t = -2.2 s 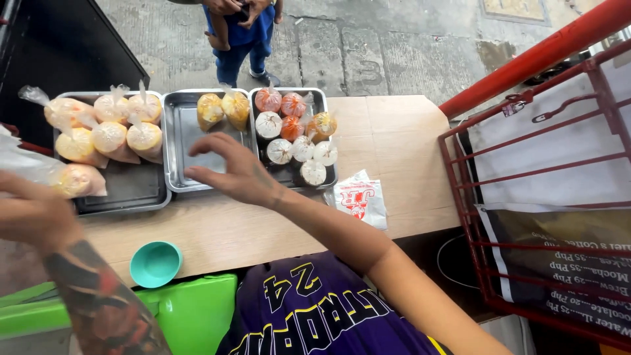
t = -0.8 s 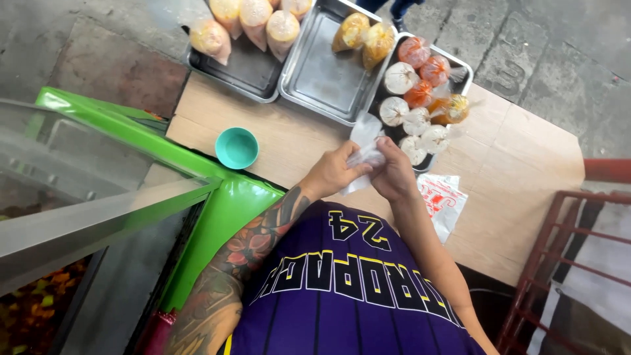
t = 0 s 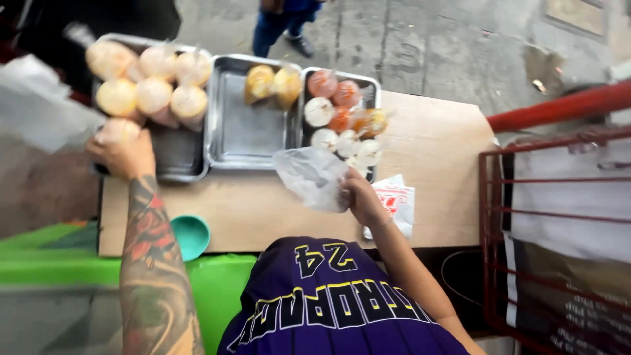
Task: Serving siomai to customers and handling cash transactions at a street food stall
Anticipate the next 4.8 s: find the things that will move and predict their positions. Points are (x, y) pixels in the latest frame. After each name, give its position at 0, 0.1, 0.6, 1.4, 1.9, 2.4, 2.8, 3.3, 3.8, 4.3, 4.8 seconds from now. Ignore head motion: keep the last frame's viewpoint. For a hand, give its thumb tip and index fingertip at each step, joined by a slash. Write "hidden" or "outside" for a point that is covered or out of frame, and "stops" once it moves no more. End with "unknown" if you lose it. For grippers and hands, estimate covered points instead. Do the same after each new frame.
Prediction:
translucent plastic carrier bag: (314, 177) (310, 174) (280, 144) (267, 167) (286, 181) (286, 196) (299, 224) (322, 247) (315, 244) (306, 179) (265, 124)
tied pouch of peach-colored food: (118, 133) (118, 134) (220, 170) (269, 181) (286, 197) hidden hidden hidden hidden (319, 212) (270, 149)
left hand: (142, 132)/(104, 134) (138, 136)/(106, 133) (213, 169)/(195, 145) (270, 174)/(257, 170) (270, 205)/(274, 197) (286, 202)/(288, 199) (302, 215)/(286, 201) (321, 239)/(320, 228) (305, 234)/(297, 226) (250, 268)/(244, 270) (254, 269)/(241, 273)
right hand: (342, 186)/(334, 173) (333, 182)/(331, 166) (300, 133)/(299, 131) (291, 159)/(284, 163) (300, 152)/(301, 158) (292, 195)/(278, 197) (303, 217)/(300, 217) (320, 242)/(317, 243) (320, 235)/(321, 233) (307, 148)/(300, 147) (265, 86)/(269, 87)

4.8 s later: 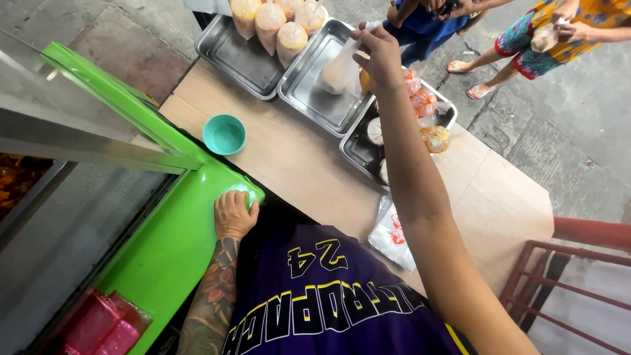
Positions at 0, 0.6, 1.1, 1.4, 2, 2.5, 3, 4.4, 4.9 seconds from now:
translucent plastic carrier bag: (342, 67) (360, 71) (356, 76) (351, 83) (359, 83) (360, 82) (361, 86) (363, 93) (361, 93)
tied pouch of peach-colored food: (336, 77) (354, 81) (348, 86) (343, 92) (354, 100) (358, 92) (358, 97) stops
left hand: (257, 201)/(244, 199) (257, 201)/(244, 198) (256, 201)/(244, 198) (256, 201)/(243, 197) (257, 200)/(245, 198) (257, 201)/(244, 199) (260, 192)/(254, 196) (313, 156)/(306, 144) (295, 186)/(277, 158)
right hand: (361, 33)/(363, 34) (385, 31)/(386, 31) (379, 43)/(377, 47) (371, 56)/(371, 58) (371, 50)/(378, 52) (386, 54)/(389, 59) (385, 73)/(391, 60) (368, 117)/(373, 107) (359, 116)/(371, 101)

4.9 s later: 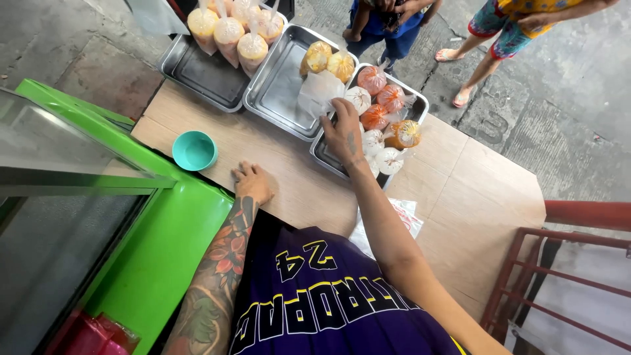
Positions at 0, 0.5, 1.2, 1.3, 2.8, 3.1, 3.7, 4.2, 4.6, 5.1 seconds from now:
translucent plastic carrier bag: (319, 95) (318, 96) (315, 98) (316, 98) (320, 96) (320, 97) (320, 96) (302, 114) (303, 114) (314, 103)
tied pouch of peach-colored food: (318, 97) (318, 97) (318, 97) (318, 97) (318, 97) (318, 97) (318, 97) (310, 113) (309, 115) (313, 111)
right hand: (321, 117)/(331, 101) (322, 121)/(327, 111) (322, 119)/(327, 113) (321, 120)/(326, 113) (325, 122)/(329, 107) (327, 123)/(341, 97) (316, 129)/(348, 97) (282, 152)/(282, 142) (279, 152)/(277, 146) (322, 128)/(322, 124)

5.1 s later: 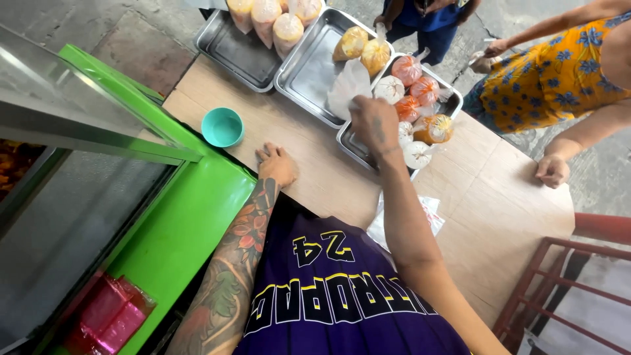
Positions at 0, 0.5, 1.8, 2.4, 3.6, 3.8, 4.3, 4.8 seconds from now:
right hand: (355, 114)/(355, 111) (361, 65)/(359, 68) (322, 122)/(338, 94) (416, 128)/(450, 118) (407, 142)/(440, 127) (408, 144)/(440, 129) (368, 146)/(386, 117) (333, 118)/(368, 82)

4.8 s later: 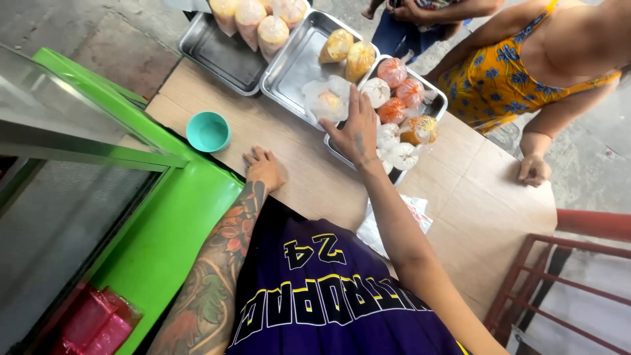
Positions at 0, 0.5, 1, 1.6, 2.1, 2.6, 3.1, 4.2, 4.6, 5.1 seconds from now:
translucent plastic carrier bag: (327, 100) (320, 107) (322, 108) (323, 108) (328, 113) stops
right hand: (320, 121)/(355, 85) (318, 128)/(321, 122) (322, 135)/(323, 124) (311, 140)/(316, 121) (298, 151)/(315, 126) (307, 148)/(325, 125) (362, 102)/(371, 83) (430, 134)/(432, 122) (397, 136)/(395, 126) (391, 133)/(393, 121)

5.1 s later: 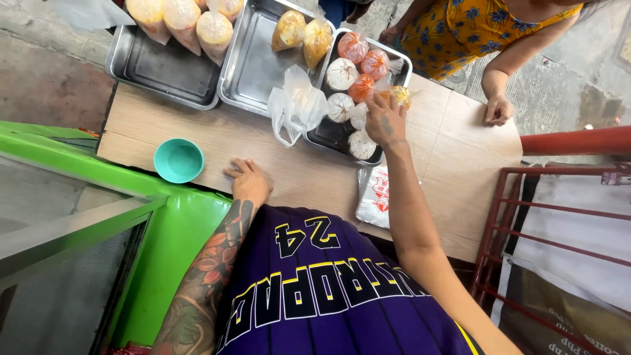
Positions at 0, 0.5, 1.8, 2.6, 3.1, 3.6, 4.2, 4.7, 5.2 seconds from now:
translucent plastic carrier bag: (297, 105) (297, 105) (283, 97) (281, 103) (277, 100) (277, 104) (279, 104) (275, 97) (280, 62)
tied pouch of peach-colored food: (301, 100) (301, 100) (276, 98) (271, 101) (269, 100) (268, 101) (268, 102) (270, 105) (276, 78)
pink-red banknote: hidden hidden hidden hidden hidden hidden hidden outside (223, 27)
left hand: (269, 188)/(247, 160) (271, 187)/(247, 159) (262, 86)/(254, 76) (264, 185)/(247, 159) (248, 130)/(244, 129) (263, 186)/(250, 164) (234, 87)/(228, 84) outside (192, 35)/(197, 40)
right hand: (367, 113)/(364, 98) (298, 137)/(310, 101) (306, 90)/(300, 78) (305, 112)/(299, 101) (302, 110)/(298, 100) (298, 116)/(296, 108) (302, 114)/(300, 109) (269, 87)/(283, 97) (271, 6)/(270, 21)

